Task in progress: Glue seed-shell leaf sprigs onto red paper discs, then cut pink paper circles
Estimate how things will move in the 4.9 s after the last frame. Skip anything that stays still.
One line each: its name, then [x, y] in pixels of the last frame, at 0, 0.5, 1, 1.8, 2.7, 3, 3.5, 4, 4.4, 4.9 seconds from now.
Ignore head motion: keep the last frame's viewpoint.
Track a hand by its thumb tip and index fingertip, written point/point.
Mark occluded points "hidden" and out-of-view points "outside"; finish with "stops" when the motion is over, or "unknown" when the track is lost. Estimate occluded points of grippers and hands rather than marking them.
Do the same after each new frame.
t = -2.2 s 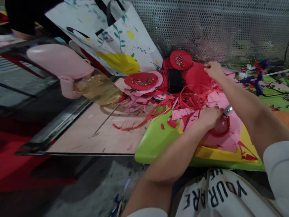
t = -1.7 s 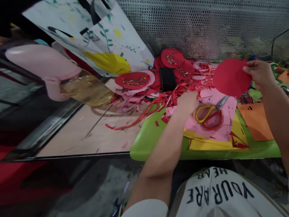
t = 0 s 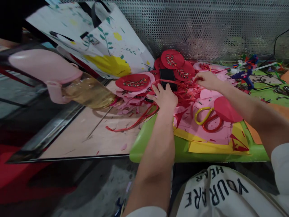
fringed pink paper strip: [180, 111] [180, 111] [180, 111] [180, 111] hidden hidden [172, 82] [170, 87] [167, 95] [167, 95]
pointed red paper scrap: hidden hidden hidden hidden [204, 94] [205, 90] [214, 85] [215, 83] [218, 87] [217, 93]
left hand: [171, 93]/[169, 85] [168, 92]/[169, 87] [175, 107]/[177, 102] [172, 101]/[175, 99] [187, 97]/[182, 100] [197, 106]/[194, 92] [165, 82]/[169, 85] [168, 90]/[168, 88] [197, 95]/[198, 91] [211, 96]/[213, 92]
right hand: [198, 82]/[193, 80] [195, 96]/[191, 96] [183, 116]/[181, 117] [182, 114]/[183, 115] [211, 96]/[206, 93] [210, 94]/[208, 89] [221, 88]/[221, 82] [220, 87]/[221, 80] [220, 91]/[222, 89] [219, 96]/[220, 94]

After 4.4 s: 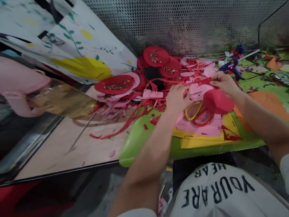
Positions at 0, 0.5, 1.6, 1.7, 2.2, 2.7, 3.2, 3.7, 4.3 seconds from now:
plain red paper disc: [219, 101] [219, 101] [219, 101] [219, 101] [223, 105] [225, 101] [195, 67] [192, 85] [192, 86]
pointed red paper scrap: [205, 81] [206, 87] [219, 74] [220, 74] [221, 74] [220, 75] [225, 68] [217, 76] [212, 79]
left hand: [186, 91]/[186, 87] [200, 90]/[202, 86] [200, 96]/[200, 96] [203, 100]/[202, 99] [216, 111]/[212, 100] [214, 106]/[214, 104] [185, 80]/[188, 72] [198, 93]/[195, 92] [208, 92]/[208, 94]
right hand: [209, 84]/[210, 83] [208, 90]/[209, 87] [220, 74]/[223, 74] [221, 74]/[224, 74] [222, 74]/[226, 74] [222, 75]/[225, 75] [225, 70]/[228, 71] [217, 78]/[220, 77] [213, 81]/[216, 79]

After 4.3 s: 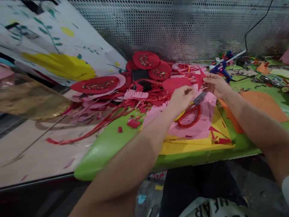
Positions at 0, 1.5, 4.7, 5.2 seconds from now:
scissors with red and yellow handles: [192, 110] [192, 110] [194, 87] [194, 88]
pointed red paper scrap: [200, 78] [192, 85] [208, 64] [204, 67]
left hand: [195, 91]/[196, 93] [192, 91]/[193, 98] [186, 94]/[190, 88] [188, 94]/[190, 88]
right hand: [201, 80]/[205, 78] [190, 83]/[193, 84] [209, 70]/[212, 72] [206, 72]/[209, 74]

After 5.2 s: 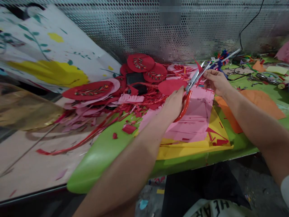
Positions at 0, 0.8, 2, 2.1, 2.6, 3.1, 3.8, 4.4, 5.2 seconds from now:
scissors with red and yellow handles: [189, 89] [189, 89] [159, 85] [152, 88] [151, 94] [153, 98] [142, 103] stops
small stack of pink paper: [193, 112] [193, 112] [193, 112] [193, 112] [193, 112] [183, 106] [187, 101] [189, 101] [186, 96]
pink paper sheet: hidden hidden hidden hidden hidden hidden hidden [181, 123] [178, 116]
left hand: [184, 96]/[186, 90] [181, 99]/[184, 93] [159, 92]/[157, 89] [155, 94]/[152, 92] [153, 99]/[151, 94] [155, 103]/[149, 97] [177, 104]/[179, 105] [179, 103]/[177, 104] [179, 100]/[177, 103]
right hand: [201, 73]/[204, 75] [201, 74]/[204, 75] [204, 82]/[201, 77] [198, 89]/[196, 87] [196, 114]/[190, 112] [193, 108]/[190, 105] [185, 109]/[183, 101] [189, 134]/[191, 128] [185, 116]/[193, 113]

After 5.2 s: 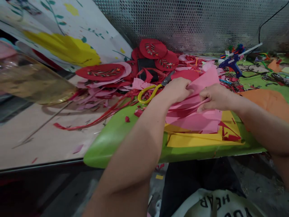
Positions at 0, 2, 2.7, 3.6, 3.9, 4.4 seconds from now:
small stack of pink paper: [199, 87] [177, 106] [202, 96] stops
pink paper sheet: [190, 107] [228, 52] [248, 37] [129, 27] [147, 37] [144, 35]
pink paper sheet: [199, 121] [199, 121] [199, 121] [206, 128] [201, 124] [194, 120]
left hand: [191, 91]/[188, 94] [185, 87]/[184, 89] [196, 61]/[202, 71] [137, 38]/[135, 23] [147, 39]/[145, 25] [153, 41]/[149, 25]
right hand: [196, 108]/[204, 106] outside/[277, 20] [283, 31]/[278, 27] [204, 148]/[190, 127] [196, 144]/[182, 118] [190, 148]/[177, 121]

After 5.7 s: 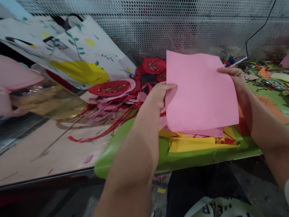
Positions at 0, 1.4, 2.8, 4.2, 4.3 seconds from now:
pink paper sheet: [200, 92] [192, 90] [193, 76] [187, 73] [180, 64]
left hand: [177, 88]/[179, 85] [175, 90]/[175, 88] [178, 81]/[177, 82] [166, 75]/[166, 74] [157, 73]/[157, 72]
right hand: [218, 75]/[218, 69] [209, 84]/[211, 84] [211, 77]/[216, 82] [220, 67]/[215, 78] [220, 66]/[211, 77]

